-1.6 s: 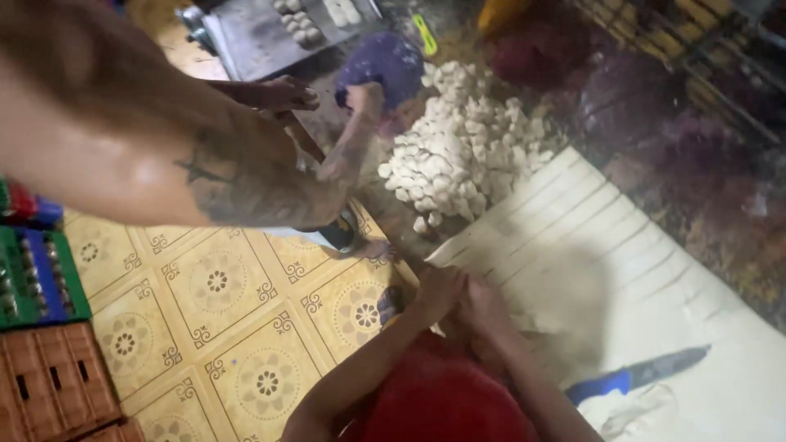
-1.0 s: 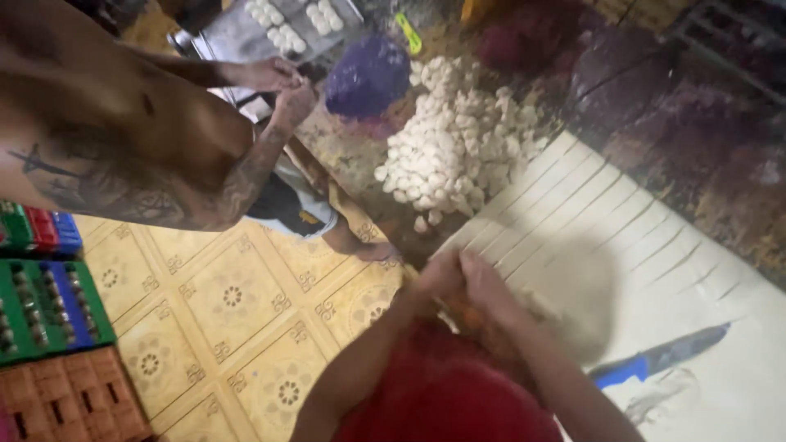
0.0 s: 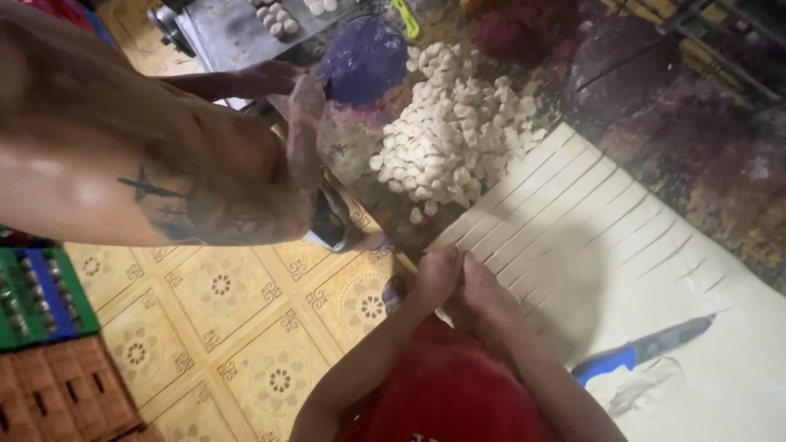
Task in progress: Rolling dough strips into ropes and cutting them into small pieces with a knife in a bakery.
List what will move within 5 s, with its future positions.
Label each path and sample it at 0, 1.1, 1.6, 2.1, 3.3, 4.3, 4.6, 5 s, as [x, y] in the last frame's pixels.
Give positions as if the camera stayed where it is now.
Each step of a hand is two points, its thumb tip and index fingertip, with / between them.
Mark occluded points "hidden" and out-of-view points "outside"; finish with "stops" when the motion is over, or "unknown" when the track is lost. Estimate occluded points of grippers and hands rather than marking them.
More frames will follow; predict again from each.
left hand: [466, 254]/[456, 267] [459, 206]/[450, 209] [472, 254]/[464, 260] [475, 251]/[473, 235] [470, 219]/[459, 229] [471, 169]/[452, 153] [478, 267]/[476, 265] [474, 242]/[462, 257]
right hand: [452, 283]/[453, 267] [459, 257]/[460, 251] [476, 270]/[476, 264] [487, 252]/[478, 249] [460, 275]/[471, 276] [451, 247]/[462, 249] [485, 275]/[478, 256] [483, 277]/[481, 279]

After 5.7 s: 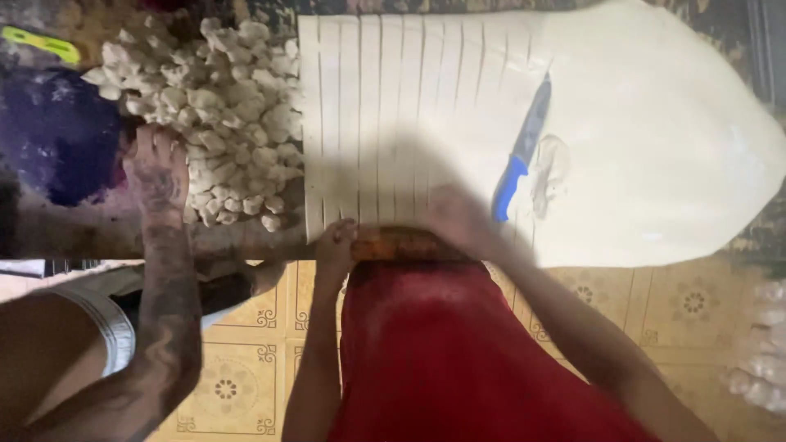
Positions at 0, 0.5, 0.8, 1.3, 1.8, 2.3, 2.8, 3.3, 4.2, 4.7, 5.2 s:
lump of white dough: [547, 177] [546, 175] [393, 211] [335, 241] hidden hidden hidden hidden hidden hidden hidden
left hand: [351, 231]/[358, 227] [421, 209]/[421, 197] [379, 223]/[376, 209] [329, 239]/[329, 228] [321, 235]/[335, 256] [259, 224]/[208, 204] [324, 248]/[319, 244] [304, 257]/[316, 270] [267, 257]/[275, 261] [321, 222]/[328, 224] [239, 238]/[220, 224]
right hand: [424, 213]/[430, 206] [541, 186]/[558, 177] [398, 224]/[403, 206] [332, 275]/[317, 234] [331, 271]/[335, 259] [297, 270]/[307, 238] [336, 266]/[321, 246] [335, 261]/[346, 249] [316, 261]/[323, 251] [355, 218]/[331, 211] [311, 210]/[301, 174]

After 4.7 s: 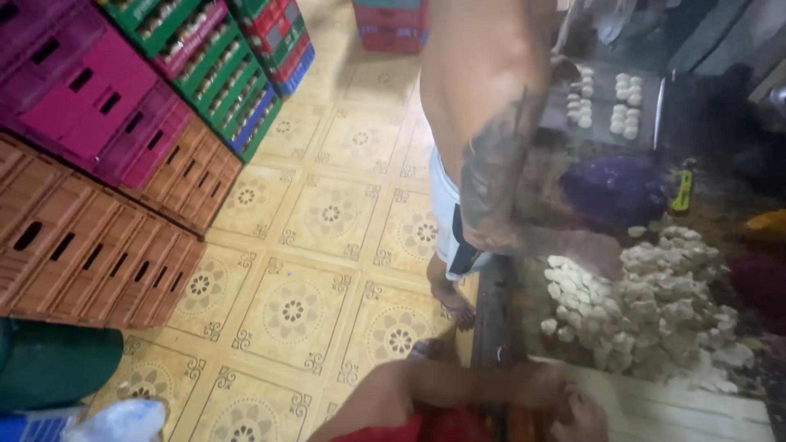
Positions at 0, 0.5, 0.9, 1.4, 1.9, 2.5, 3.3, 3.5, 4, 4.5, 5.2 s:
left hand: [564, 381]/[557, 385] [607, 336]/[610, 318] [572, 402]/[565, 403] [603, 356]/[618, 321] [586, 384]/[559, 381] [561, 400]/[546, 399] [583, 390]/[575, 383] [563, 390]/[542, 388] [596, 333]/[575, 329] [572, 385]/[547, 390] [565, 397]/[573, 384]
right hand: [562, 414]/[567, 389] [593, 382]/[624, 378] [560, 405]/[571, 391] [625, 382]/[617, 380] [561, 401]/[557, 406] [555, 404]/[568, 389] [572, 392]/[586, 376] [557, 400]/[577, 380] [562, 369]/[567, 388] [565, 407]/[569, 392] [567, 400]/[576, 383]

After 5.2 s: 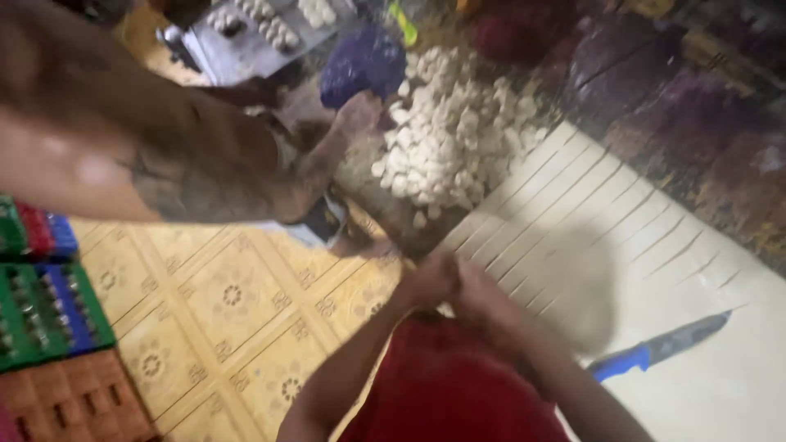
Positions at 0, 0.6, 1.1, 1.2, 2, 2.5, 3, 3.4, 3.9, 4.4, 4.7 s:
blue-handled knife: [657, 350] [657, 350] [657, 350] [657, 350] [563, 278] [556, 136] [461, 242] [453, 293] [568, 156] [428, 319] [531, 238]
left hand: [457, 267]/[454, 251] [433, 192]/[417, 181] [428, 235]/[425, 235] [425, 224]/[420, 225] [450, 240]/[446, 230] [445, 218]/[446, 211] [447, 225]/[454, 219] [442, 236]/[448, 225] [444, 224]/[440, 221] [442, 235]/[447, 226] [447, 227]/[451, 220]
right hand: [453, 273]/[451, 251] [393, 284]/[412, 280] [495, 283]/[504, 292] [553, 314]/[572, 313] [555, 291]/[564, 284] [542, 143]/[569, 116] [453, 248]/[476, 221] [430, 295]/[459, 267] [555, 159]/[582, 132] [408, 324]/[435, 295] [511, 243]/[534, 219]

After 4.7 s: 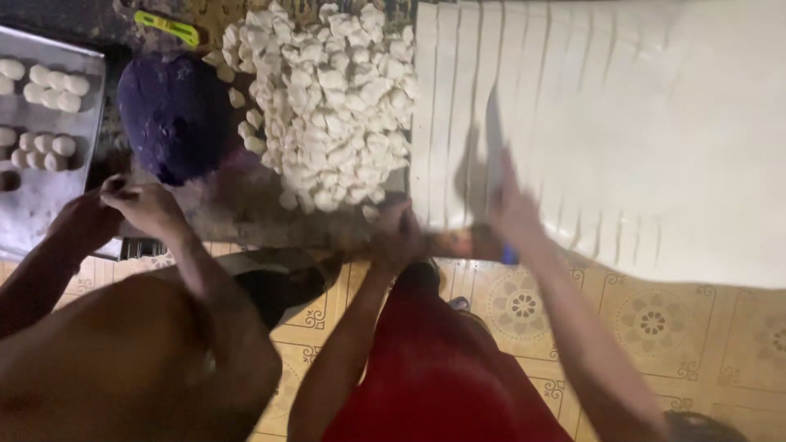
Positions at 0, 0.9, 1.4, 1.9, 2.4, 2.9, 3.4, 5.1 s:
blue-handled knife: [497, 160] [515, 326] [505, 39] [512, 332] [532, 29] [519, 305] [565, 94] [572, 214]
right hand: [489, 186]/[490, 144] [484, 323]/[488, 270] [493, 83]/[505, 62] [502, 350]/[499, 290] [518, 68]/[525, 55] [508, 321]/[509, 275] [551, 126]/[563, 81] [544, 250]/[560, 195]

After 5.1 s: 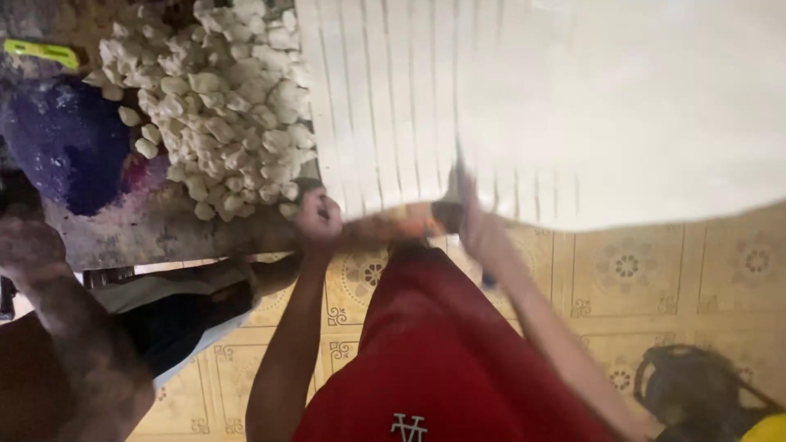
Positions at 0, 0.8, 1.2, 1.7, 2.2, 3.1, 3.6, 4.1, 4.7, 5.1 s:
blue-handled knife: [464, 190] outside [508, 267] [508, 17] [508, 122] outside [533, 268] [614, 158] [524, 67] outside
long white dough strip: [318, 101] [318, 101] [318, 101] [318, 101] [318, 101] [318, 101] [318, 101] [318, 101] [306, 62] [271, 15]
left hand: [326, 200]/[324, 192] [325, 190]/[322, 187] [325, 200]/[323, 192] [323, 191]/[318, 184] [322, 185]/[320, 181] [319, 179]/[315, 169] [322, 191]/[318, 183] [335, 131]/[336, 125] outside outside
right hand: [451, 229]/[459, 169] [476, 31]/outside [494, 269]/[492, 221] [506, 82]/[521, 29] [493, 158]/[504, 117] outside [528, 288]/[526, 237] [596, 205]/[622, 138] [387, 80]/[385, 67] [311, 79]/[319, 75]

